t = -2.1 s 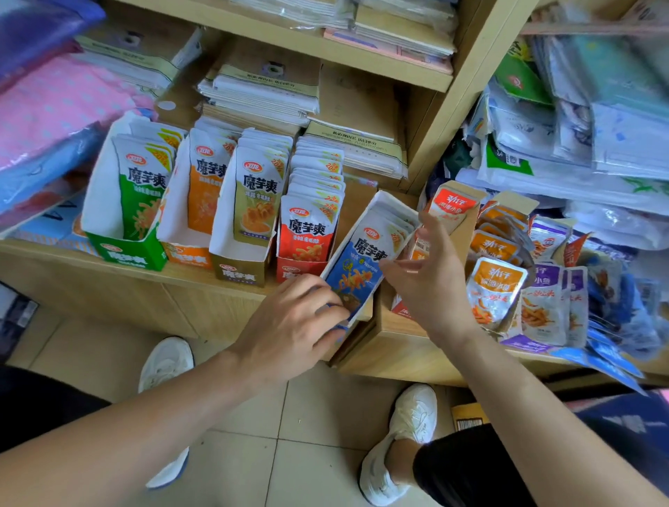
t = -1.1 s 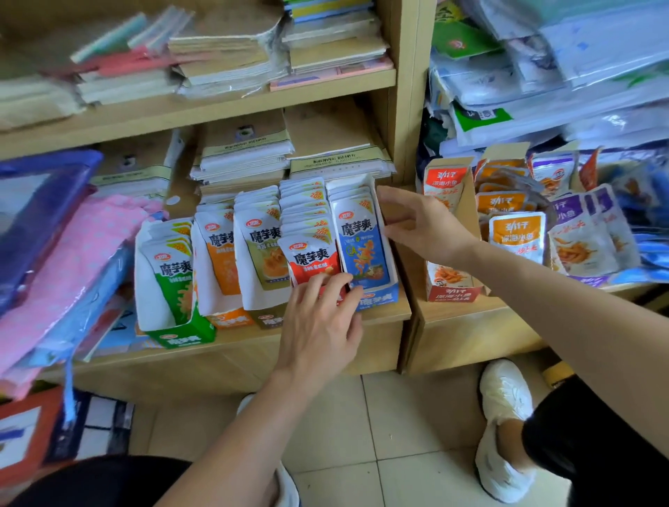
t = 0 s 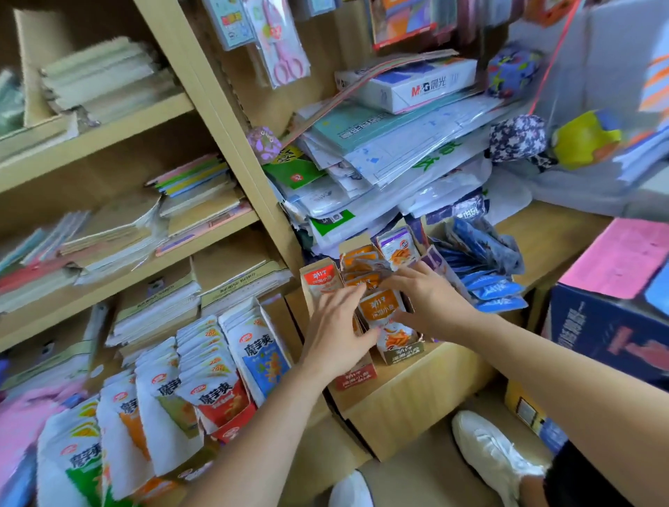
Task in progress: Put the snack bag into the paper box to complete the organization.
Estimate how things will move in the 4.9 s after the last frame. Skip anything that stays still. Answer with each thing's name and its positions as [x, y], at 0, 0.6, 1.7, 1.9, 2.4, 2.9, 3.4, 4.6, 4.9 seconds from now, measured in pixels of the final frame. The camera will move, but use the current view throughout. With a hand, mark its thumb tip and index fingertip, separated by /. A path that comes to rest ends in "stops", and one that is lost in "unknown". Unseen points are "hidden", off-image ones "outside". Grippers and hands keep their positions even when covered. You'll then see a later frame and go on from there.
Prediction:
orange fish snack packet: [387, 319] [389, 322] [312, 279] [345, 290] [372, 313] [353, 320] stops
red fish snack packet: [351, 354] [351, 354] [351, 354] [351, 354] [351, 354] [352, 343] [328, 309] [326, 315] [331, 320]
left hand: [383, 321]/[365, 277] [352, 318]/[364, 304] [318, 269]/[309, 273] [352, 283]/[351, 283] [376, 304]/[372, 286] [351, 366]/[332, 344] [313, 289]/[313, 282] [295, 291]/[296, 279] [296, 290]/[296, 278]
right hand: [395, 315]/[381, 285] [407, 326]/[406, 304] [383, 302]/[375, 271] [412, 285]/[382, 264] [395, 313]/[378, 281] [370, 366]/[362, 338] [363, 362]/[380, 352] [330, 311]/[324, 284] [330, 314]/[323, 290]

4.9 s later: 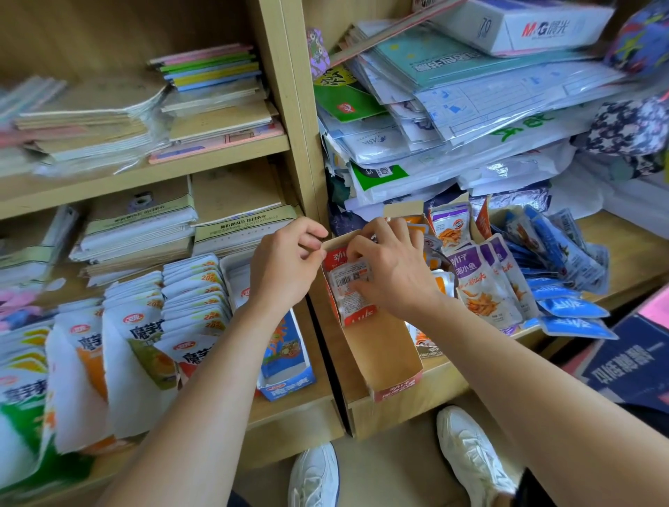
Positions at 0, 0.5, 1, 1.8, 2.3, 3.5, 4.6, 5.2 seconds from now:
orange fish snack packet: [431, 312] [431, 312] [431, 312] hidden hidden [453, 319] [451, 325] [451, 325]
red fish snack packet: [352, 292] [374, 272] [351, 276] [359, 281] [359, 285] hidden [350, 257] [350, 257]
left hand: [325, 249]/[328, 234] [326, 251]/[329, 233] [327, 249]/[325, 231] [339, 252]/[333, 254] [338, 261]/[330, 255] [413, 281]/[415, 262] [398, 278]/[416, 264] [421, 283]/[416, 281]
right hand: [356, 286]/[356, 256] [386, 260]/[390, 252] [381, 308]/[382, 303] [390, 343]/[373, 285] [390, 341]/[371, 280] [450, 308]/[455, 302] [461, 322]/[443, 294] [464, 327]/[449, 308]

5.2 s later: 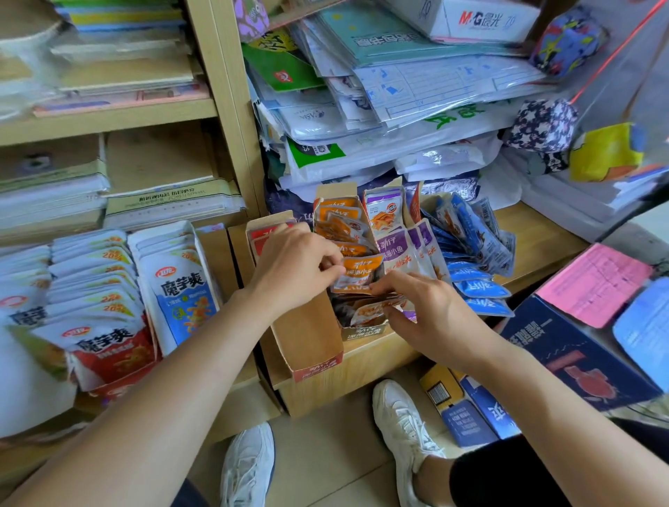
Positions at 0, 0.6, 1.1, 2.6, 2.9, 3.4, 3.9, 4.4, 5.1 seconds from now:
left hand: [349, 264]/[345, 262] [329, 250]/[332, 224] [337, 241]/[336, 240] [340, 247]/[341, 249] [342, 256]/[344, 249] [330, 254]/[347, 248] [328, 259]/[336, 255] [327, 283]/[334, 275] [328, 253]/[338, 248]
right hand: [385, 307]/[373, 289] [381, 305]/[375, 275] [381, 307]/[369, 279] [374, 303]/[372, 253] [366, 304]/[365, 254] [370, 314]/[387, 245] [361, 315]/[355, 260] [366, 308]/[365, 268] [361, 298]/[366, 276]

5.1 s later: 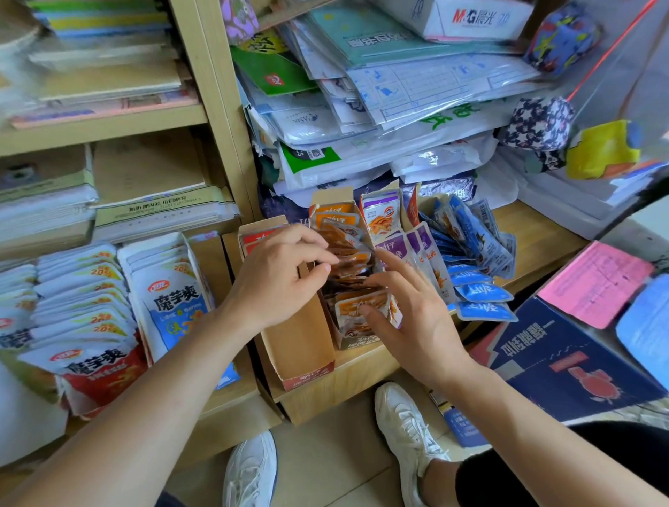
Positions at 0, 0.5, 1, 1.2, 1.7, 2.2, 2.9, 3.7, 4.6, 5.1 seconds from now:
left hand: [326, 262]/[337, 256] [329, 258]/[330, 251] [321, 264]/[323, 258] [318, 245]/[327, 219] [335, 225]/[340, 221] [329, 243]/[338, 237] [339, 267]/[339, 257] [330, 272]/[333, 267] [317, 229]/[322, 218] [340, 241]/[341, 240]
right hand: [362, 308]/[366, 284] [357, 310]/[357, 278] [355, 306]/[361, 262] [352, 297]/[347, 257] [353, 294]/[350, 254] [359, 258]/[350, 235] [367, 241]/[353, 237] [342, 240]/[341, 233] [365, 230]/[358, 231] [359, 239]/[350, 224]

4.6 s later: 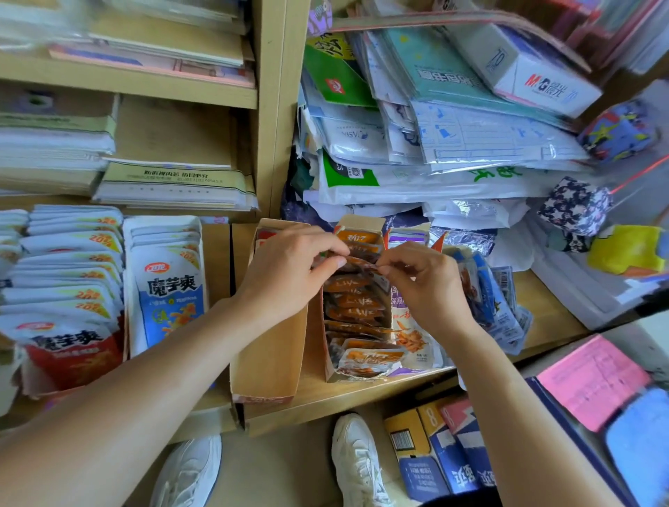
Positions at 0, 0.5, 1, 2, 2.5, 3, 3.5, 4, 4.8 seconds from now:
orange fish snack packet: [370, 361] [370, 361] [370, 361] [370, 361] [370, 361] [370, 361] [370, 361] [370, 361] [370, 341]
orange fish snack packet: [361, 261] [364, 270] [366, 261] [402, 217] [388, 245] [384, 258] stops
left hand: [341, 254]/[348, 244] [360, 272]/[361, 270] [348, 286]/[345, 275] [355, 215]/[354, 207] [351, 235]/[366, 218] [346, 249]/[350, 246] [346, 289]/[346, 274] [349, 321]/[350, 300] [366, 319]/[354, 286]
right hand: [387, 267]/[380, 267] [379, 275]/[374, 257] [381, 262]/[379, 245] [407, 239]/[407, 241] [390, 246]/[390, 227] [375, 246]/[365, 239] [373, 285]/[372, 281] [383, 326]/[385, 311] [385, 296]/[384, 294]

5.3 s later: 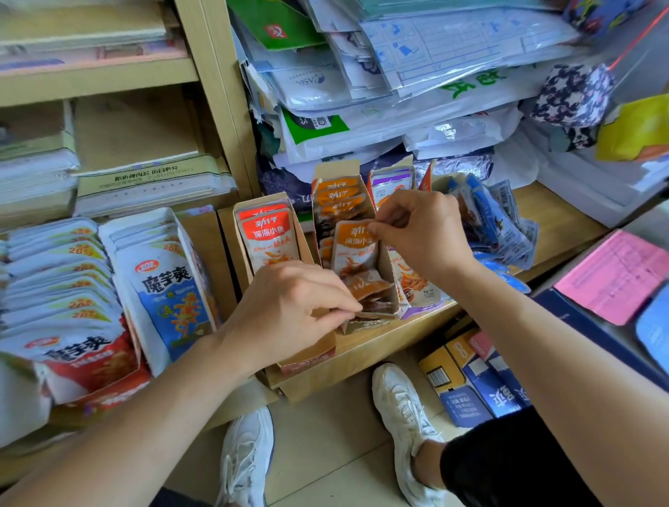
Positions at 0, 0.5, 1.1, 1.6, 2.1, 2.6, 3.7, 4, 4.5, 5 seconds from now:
orange fish snack packet: [371, 303] [377, 301] [377, 312] [384, 322] [382, 324] [360, 421] stops
left hand: [355, 311]/[360, 304] [354, 302]/[360, 291] [334, 271]/[328, 256] [339, 240]/[332, 244] [345, 218]/[331, 225] [334, 264]/[330, 253] [339, 257]/[329, 247] [328, 241]/[329, 233] [321, 272]/[322, 260] [312, 405]/[325, 358]
right hand: [373, 224]/[380, 222] [367, 241]/[367, 222] [381, 307]/[375, 278] [386, 316]/[379, 285] [381, 271]/[375, 234] [376, 265]/[371, 242] [374, 256]/[373, 219] [369, 270]/[371, 223] [395, 328]/[393, 310] [356, 434]/[362, 414]

